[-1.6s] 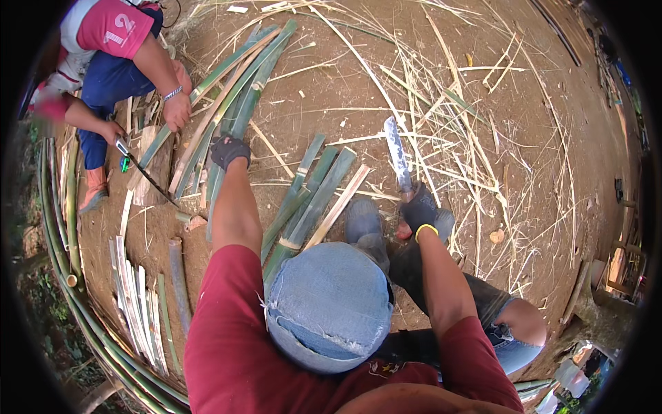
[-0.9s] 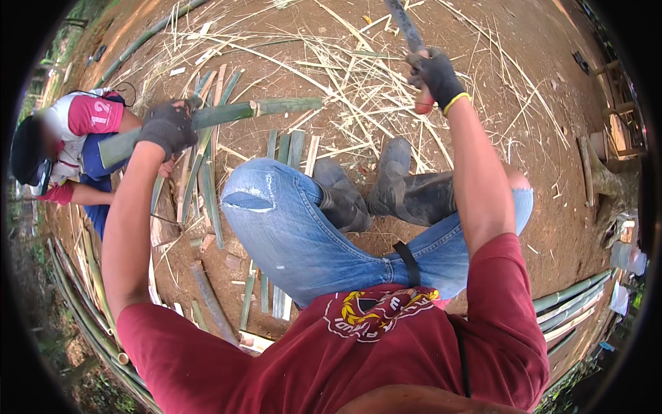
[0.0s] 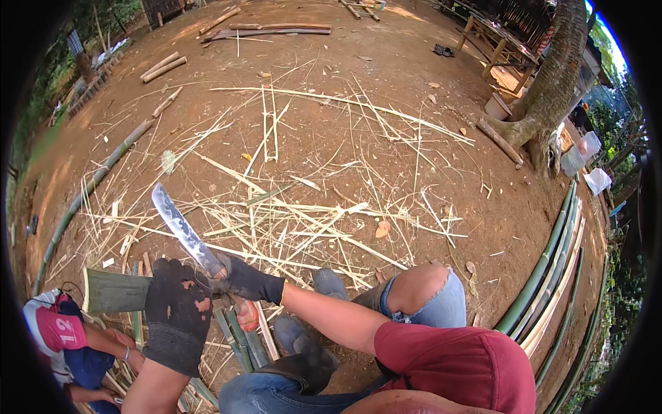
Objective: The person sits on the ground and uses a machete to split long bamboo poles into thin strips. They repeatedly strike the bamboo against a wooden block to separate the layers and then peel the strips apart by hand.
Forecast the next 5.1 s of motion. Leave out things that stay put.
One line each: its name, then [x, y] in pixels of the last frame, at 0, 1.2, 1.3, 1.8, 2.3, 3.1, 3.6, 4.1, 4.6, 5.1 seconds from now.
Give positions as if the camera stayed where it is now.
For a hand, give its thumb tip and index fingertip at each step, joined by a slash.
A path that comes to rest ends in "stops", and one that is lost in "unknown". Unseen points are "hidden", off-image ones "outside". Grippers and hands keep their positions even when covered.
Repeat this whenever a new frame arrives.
machete with reddish handle: [205, 257] [328, 271] [323, 276] [288, 322] [287, 314] [289, 311] [286, 315] [278, 320] [280, 307] [284, 309]
split green bamboo slat: [171, 294] [238, 313] [256, 307] [276, 349] [274, 342] [274, 338] [274, 336] [271, 342] [272, 337] [273, 335]
left hand: [185, 273]/[188, 278] [146, 292]/[167, 294] [161, 298]/[181, 302] [207, 412]/[236, 408] [213, 413]/outside [213, 410]/outside [215, 412]/outside [218, 413]/outside outside [225, 413]/outside
right hand: [210, 286]/[204, 263] [327, 292]/[328, 281] [321, 296]/[320, 282] [308, 345]/[297, 321] [311, 335]/[302, 320] [311, 335]/[299, 310] [306, 342]/[292, 316] [311, 339]/[295, 317] [311, 327]/[297, 306] [308, 326]/[297, 308]

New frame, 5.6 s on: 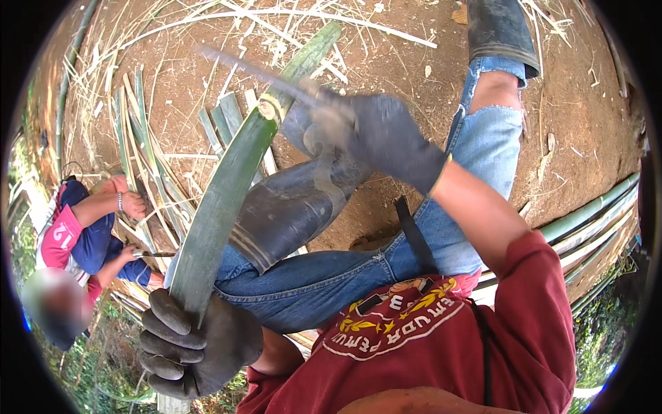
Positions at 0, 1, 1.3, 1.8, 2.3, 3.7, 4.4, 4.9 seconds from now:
machete with reddish handle: [290, 88] [313, 71] [298, 82] [334, 64] [375, 79] [504, 60] [414, 101] [364, 65]
split green bamboo slat: [233, 176] [230, 170] [229, 168] [226, 164] [146, 275] [110, 201] [125, 185] [108, 187]
left hand: [143, 366]/[179, 368] [132, 350]/[169, 355] [134, 354]/[169, 356] [126, 358]/[132, 339] [105, 413]/[62, 331] unknown
right hand: [320, 139]/[300, 100] [314, 139]/[305, 102] [334, 133]/[315, 99] [356, 101]/[349, 74] [371, 129]/[358, 126] [490, 59]/[465, 39] [401, 100]/[387, 87] [363, 97]/[360, 71]

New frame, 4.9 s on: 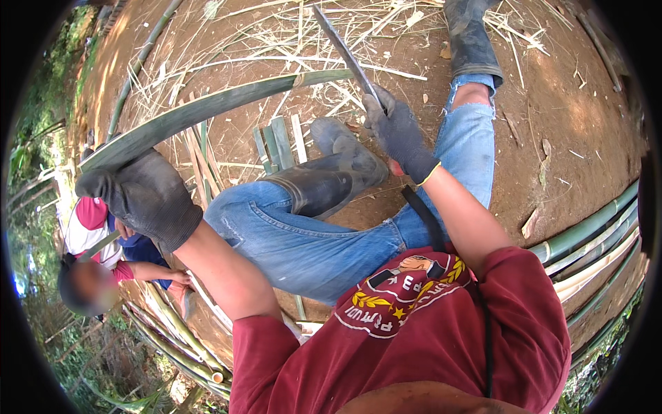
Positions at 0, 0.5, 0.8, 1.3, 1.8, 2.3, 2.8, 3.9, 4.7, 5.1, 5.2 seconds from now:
machete with reddish handle: [365, 83] [199, 197] [275, 215] [261, 232] [286, 209] [288, 199] [301, 181] [281, 124] [362, 97] [369, 96] [381, 98]
split green bamboo slat: [217, 105] [243, 126] [258, 166] [259, 176] [259, 165] [255, 171] [259, 162] [225, 117] [244, 107] stops
left hand: [83, 190]/[92, 157] [117, 218]/[111, 186] [169, 307]/[140, 246] [203, 311]/[167, 265] [173, 297]/[140, 259] [195, 313]/[160, 263] [179, 290]/[152, 259] [103, 216]/[109, 181] [104, 210]/[97, 172] stops
right hand: [365, 99]/[365, 89] [270, 218]/[243, 157] [329, 236]/[303, 193] [326, 225]/[302, 197] [330, 228]/[307, 189] [328, 239]/[305, 192] [345, 198]/[338, 170] [319, 145]/[303, 123] [374, 108]/[376, 110] [376, 100]/[381, 107] [379, 101]/[385, 109]

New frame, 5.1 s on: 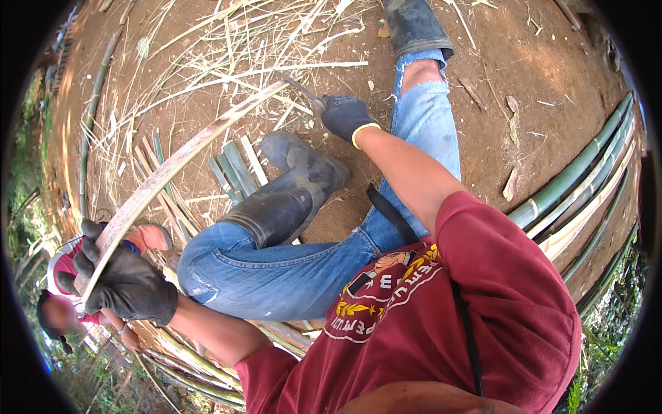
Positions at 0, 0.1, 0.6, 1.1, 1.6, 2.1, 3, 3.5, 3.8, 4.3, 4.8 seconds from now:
machete with reddish handle: [312, 98] [326, 97] [326, 100] [348, 96] [314, 122] [223, 190] [288, 103] [225, 168] [255, 137] [222, 184] [243, 162]
split green bamboo slat: [181, 157] [182, 155] [184, 164] [182, 183] [169, 201] [179, 225] [198, 199] [191, 203] [188, 205] [182, 212] [183, 210]
left hand: [90, 299]/[68, 265] [90, 301]/[67, 266] [96, 314]/[70, 259] [100, 313]/[84, 268] [96, 326]/[82, 287] [132, 376]/[114, 332] [130, 369]/[115, 331] [113, 344]/[107, 311] [110, 339]/[109, 312] stops
right hand: [321, 102]/[328, 106] [324, 101]/[333, 106] [328, 101]/[339, 106] [351, 77]/[341, 84] [306, 116]/[306, 124] [262, 199]/[255, 176] [315, 127]/[314, 120] [255, 173]/[251, 152] [281, 157]/[277, 139] [253, 193]/[251, 176] [270, 172]/[271, 162]

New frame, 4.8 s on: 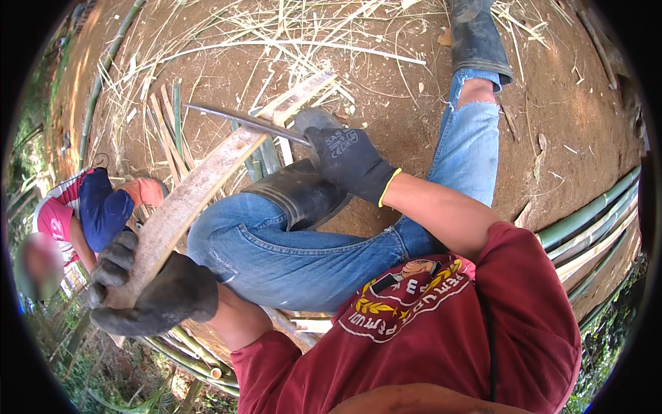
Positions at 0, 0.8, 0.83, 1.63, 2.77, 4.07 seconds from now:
machete with reddish handle: [281, 132] [291, 117] [304, 113] [337, 88] [358, 94] hidden
split green bamboo slat: [212, 174] [216, 170] [218, 169] [221, 159] [221, 154] outside
left hand: [96, 321]/[100, 286] [99, 319]/[90, 289] [100, 320]/[91, 290] [101, 317]/[94, 282] [89, 304]/[87, 260] [124, 129]/[109, 123]
right hand: [309, 150]/[311, 139] [324, 138]/[320, 123] [327, 138]/[324, 123] [355, 110]/[355, 104] [371, 114]/[373, 108] unknown

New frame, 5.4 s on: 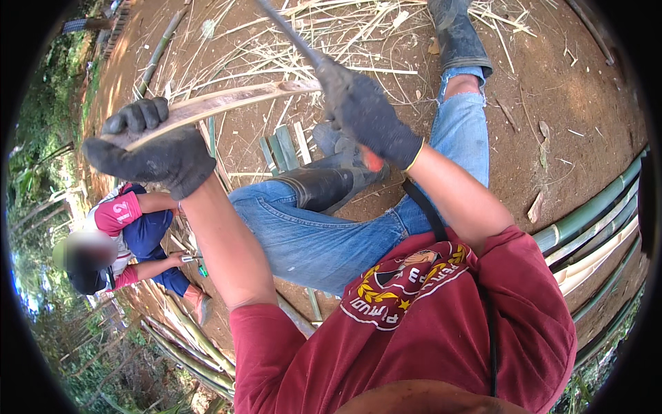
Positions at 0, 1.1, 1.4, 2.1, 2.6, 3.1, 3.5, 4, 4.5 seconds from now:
machete with reddish handle: [321, 64] [285, 139] [281, 141] [286, 148] [308, 116] [328, 103] [348, 92] [340, 94] [312, 116]
split green bamboo slat: [225, 100] [267, 154] [271, 152] [269, 149] [267, 136] [270, 129] [241, 137] [219, 150] [234, 154]
left hand: [89, 149]/[121, 125] [177, 276]/[190, 224] [183, 274]/[210, 236] [166, 254]/[199, 223] [172, 231]/[203, 210] [167, 222]/[196, 208] [114, 224]/[128, 202] [88, 245]/[94, 201] [117, 217]/[112, 207]
right hand: [315, 91]/[316, 71] [308, 171]/[291, 139] [305, 168]/[288, 135] [309, 169]/[289, 146] [332, 138]/[315, 121] [340, 117]/[324, 104] [351, 101]/[353, 88] [331, 96]/[327, 88] [330, 127]/[334, 120]

